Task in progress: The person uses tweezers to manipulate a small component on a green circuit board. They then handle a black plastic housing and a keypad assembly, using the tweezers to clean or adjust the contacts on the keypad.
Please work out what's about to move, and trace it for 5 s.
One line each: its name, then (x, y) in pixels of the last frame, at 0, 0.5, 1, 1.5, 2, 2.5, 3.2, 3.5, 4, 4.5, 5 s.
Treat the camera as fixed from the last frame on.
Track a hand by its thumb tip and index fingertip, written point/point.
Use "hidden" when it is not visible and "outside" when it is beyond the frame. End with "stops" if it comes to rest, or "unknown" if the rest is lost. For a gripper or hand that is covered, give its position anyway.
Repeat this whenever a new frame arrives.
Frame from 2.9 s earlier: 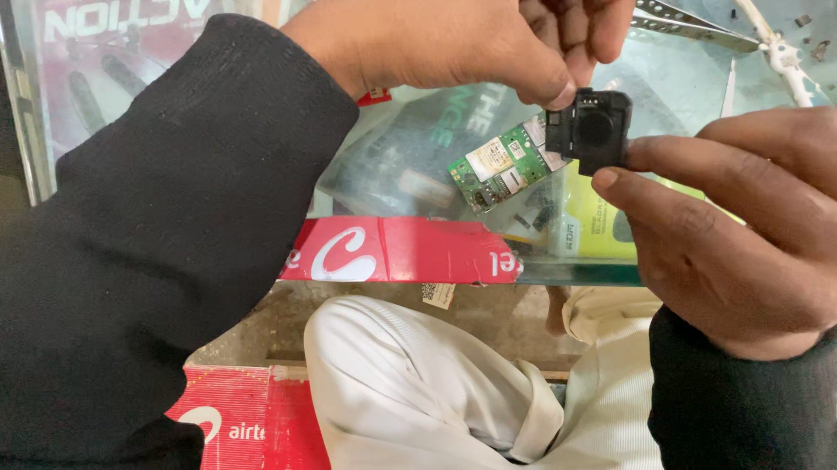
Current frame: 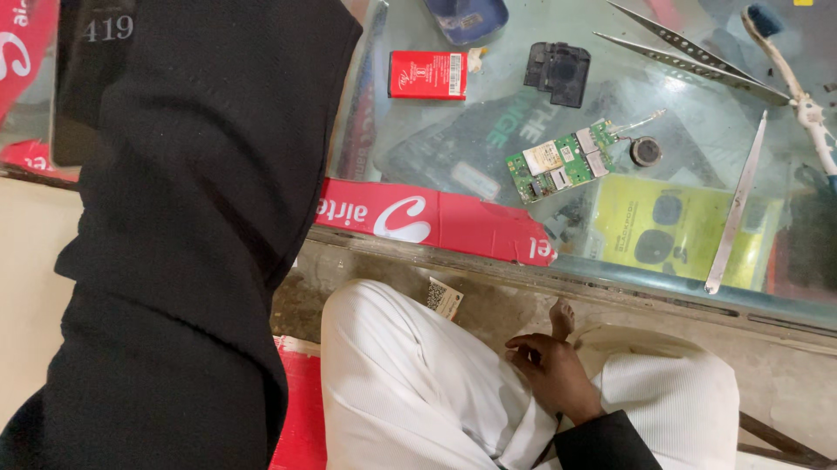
dark blue phone front casing: hidden hidden (543, 128) (637, 83) (630, 102) (647, 81) (650, 98) (660, 99) (661, 99) (672, 90) (688, 84)
rubber phone keypad: hidden hidden (543, 199) (615, 137) (609, 149) (623, 130) (621, 150) (630, 156) (633, 156) (642, 158) (592, 147)
right hand: (510, 355)/(511, 344) (511, 354)/(510, 342) (589, 353)/(567, 299) (609, 164)/(665, 78) (634, 171)/(616, 137) (657, 151)/(635, 121) (683, 140)/(647, 126) (712, 144)/(656, 121) (705, 146)/(656, 115) (721, 137)/(661, 119) (735, 122)/(684, 96)

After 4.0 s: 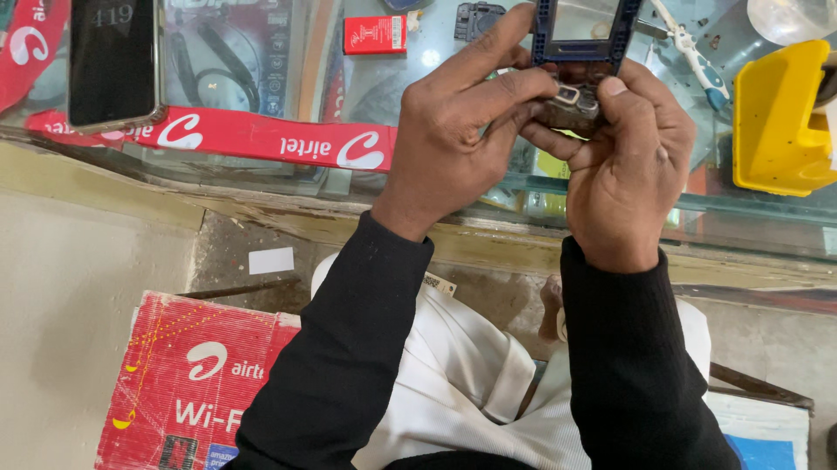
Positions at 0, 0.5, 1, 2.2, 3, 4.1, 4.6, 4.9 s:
dark blue phone front casing: (579, 50) (587, 42) (603, 39) hidden hidden hidden hidden hidden
rubber phone keypad: (569, 107) (574, 106) (527, 96) (463, 74) (540, 137) (568, 148) (547, 130) (543, 132)
green circuit board with wired speaker: (497, 90) (497, 90) (497, 90) (497, 90) (497, 90) (452, 119) stops
left hand: (538, 98)/(552, 78) (532, 105)/(552, 79) (505, 105)/(491, 90) (437, 89)/(428, 77) (506, 115)/(512, 99) (493, 167)/(465, 154) (470, 174)/(461, 152) (471, 203)/(458, 178)
right hand: (622, 88)/(581, 67) (631, 76)/(583, 68) (645, 66)/(603, 49) outside (556, 359)/(557, 335) (573, 192)/(570, 165) (548, 174)/(570, 151) (628, 216)/(646, 183)

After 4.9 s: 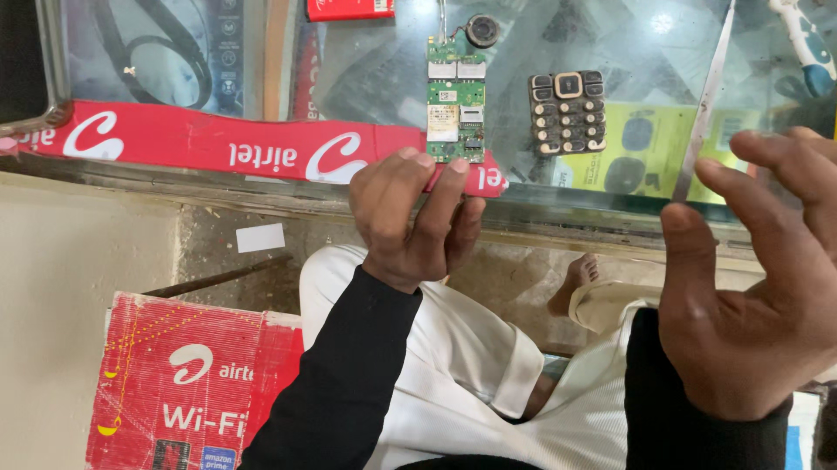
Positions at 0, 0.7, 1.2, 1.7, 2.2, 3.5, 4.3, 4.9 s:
rubber phone keypad: (568, 112) (568, 112) (557, 108) (551, 107) (550, 104) (546, 104) (545, 100) (550, 106)
green circuit board with wired speaker: (455, 102) (434, 103) stops
flat silver tweezer blade: (704, 111) (668, 149) (575, 186) (569, 179) (577, 170) (567, 151) (575, 137) (571, 152)
left hand: (477, 196)/(461, 168) (578, 225)/(573, 163) (560, 208)/(558, 166) (564, 212)/(551, 167) (574, 209)/(558, 141) (557, 185)/(539, 147) (563, 186)/(541, 125) (551, 196)/(543, 129)
right hand: (664, 214)/(692, 178) (644, 242)/(664, 217) (577, 285)/(578, 281) (571, 282)/(565, 278) (558, 281)/(560, 271) (533, 276)/(545, 248) (565, 256)/(568, 226) (548, 266)/(554, 246)

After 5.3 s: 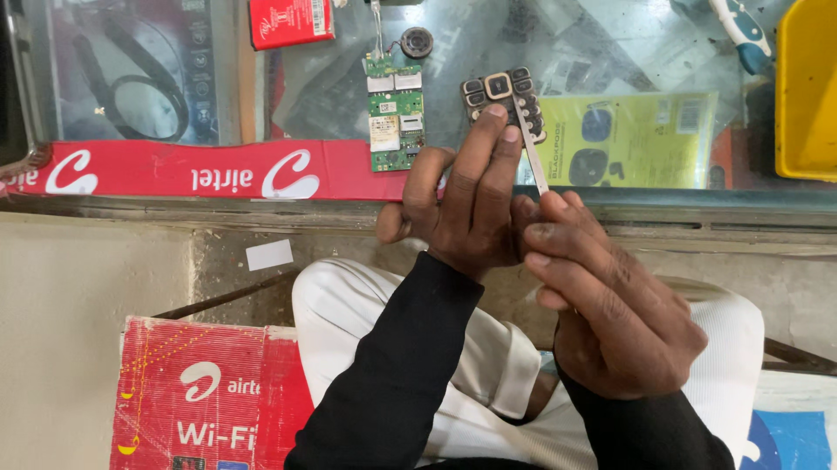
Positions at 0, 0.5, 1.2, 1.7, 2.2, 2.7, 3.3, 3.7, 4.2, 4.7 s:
rubber phone keypad: (506, 104) (504, 105) (503, 105) (511, 125) (526, 127) (585, 102) (573, 99) (570, 114) (588, 126) (598, 119)
flat silver tweezer blade: (531, 154) (526, 133) (570, 194) (678, 225) (684, 250) (772, 139) (706, 204) (712, 177) (702, 178) (739, 173)
left hand: (525, 194)/(512, 131) (525, 191)/(508, 131) (522, 192)/(512, 128) (523, 198)/(526, 153) (532, 151)/(490, 95) (568, 107)/(557, 69) (548, 109)/(535, 32) (559, 142)/(562, 58) (570, 157)/(577, 89) (575, 134)/(578, 113)
right hand: (524, 254)/(531, 231) (528, 260)/(539, 233) (589, 313)/(604, 283) (662, 265)/(665, 217) (699, 260)/(695, 211) (745, 125)/(710, 78) (625, 128)/(639, 126) (608, 119)/(630, 119) (623, 146)/(643, 142) (697, 151)/(711, 140)

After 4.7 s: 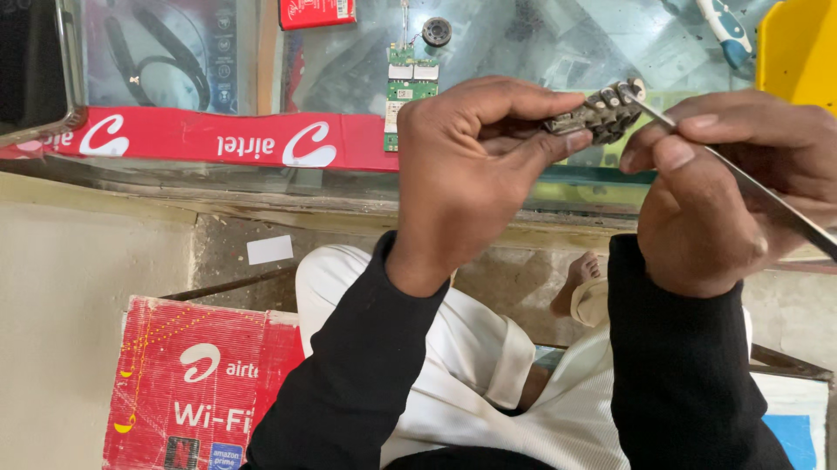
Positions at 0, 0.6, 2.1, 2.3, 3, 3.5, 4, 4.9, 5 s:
rubber phone keypad: (595, 112) (599, 120) (590, 124) (586, 124) (589, 123) (589, 125) (585, 126) (594, 110) (591, 114)
flat silver tweezer blade: (726, 167) (629, 227) (625, 226) (618, 227) (581, 242) (614, 222) (616, 227) (646, 247) (641, 246)
left hand: (573, 126)/(577, 105) (580, 136)/(570, 122) (559, 133)/(558, 123) (554, 134)/(552, 129) (569, 139)/(554, 130) (560, 137)/(555, 125) (560, 136)/(556, 121) (580, 139)/(558, 104) (578, 140)/(556, 109)
right hand: (687, 146)/(700, 137) (595, 184)/(612, 197) (579, 181)/(597, 197) (583, 182)/(600, 198) (576, 185)/(589, 199) (581, 172)/(600, 183) (576, 192)/(589, 204) (621, 193)/(640, 192) (617, 203)/(641, 194)

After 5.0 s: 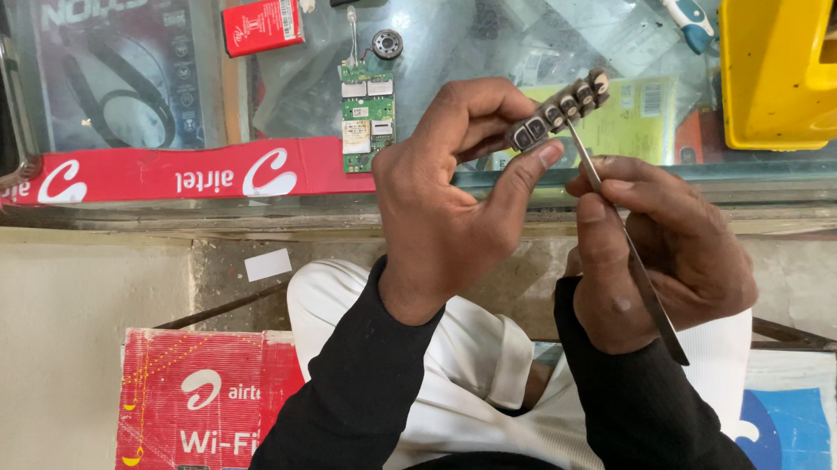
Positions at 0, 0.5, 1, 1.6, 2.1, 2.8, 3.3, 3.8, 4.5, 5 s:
rubber phone keypad: (560, 111) (558, 119) (574, 123) (577, 137) (576, 135) (580, 142) (572, 131) (575, 133) (571, 131) (563, 121)
flat silver tweezer blade: (625, 239) (727, 216) (706, 190) (705, 187) (650, 230) (602, 215) (599, 200) (578, 211) (573, 211) (594, 208)
left hand: (549, 138)/(523, 109) (556, 164)/(553, 92) (566, 177)/(561, 95) (559, 156)/(548, 129) (543, 147)/(553, 118) (557, 149)/(547, 132) (545, 145)/(535, 135) (544, 151)/(539, 134) (549, 145)/(536, 141) (547, 141)/(526, 135)
right hand: (597, 197)/(621, 187) (689, 191)/(648, 173) (617, 137)/(640, 117) (635, 136)/(638, 120) (700, 224)/(665, 182) (586, 180)/(612, 211) (579, 174)/(607, 209) (571, 166)/(595, 205) (565, 170)/(588, 212) (570, 175)/(596, 214)

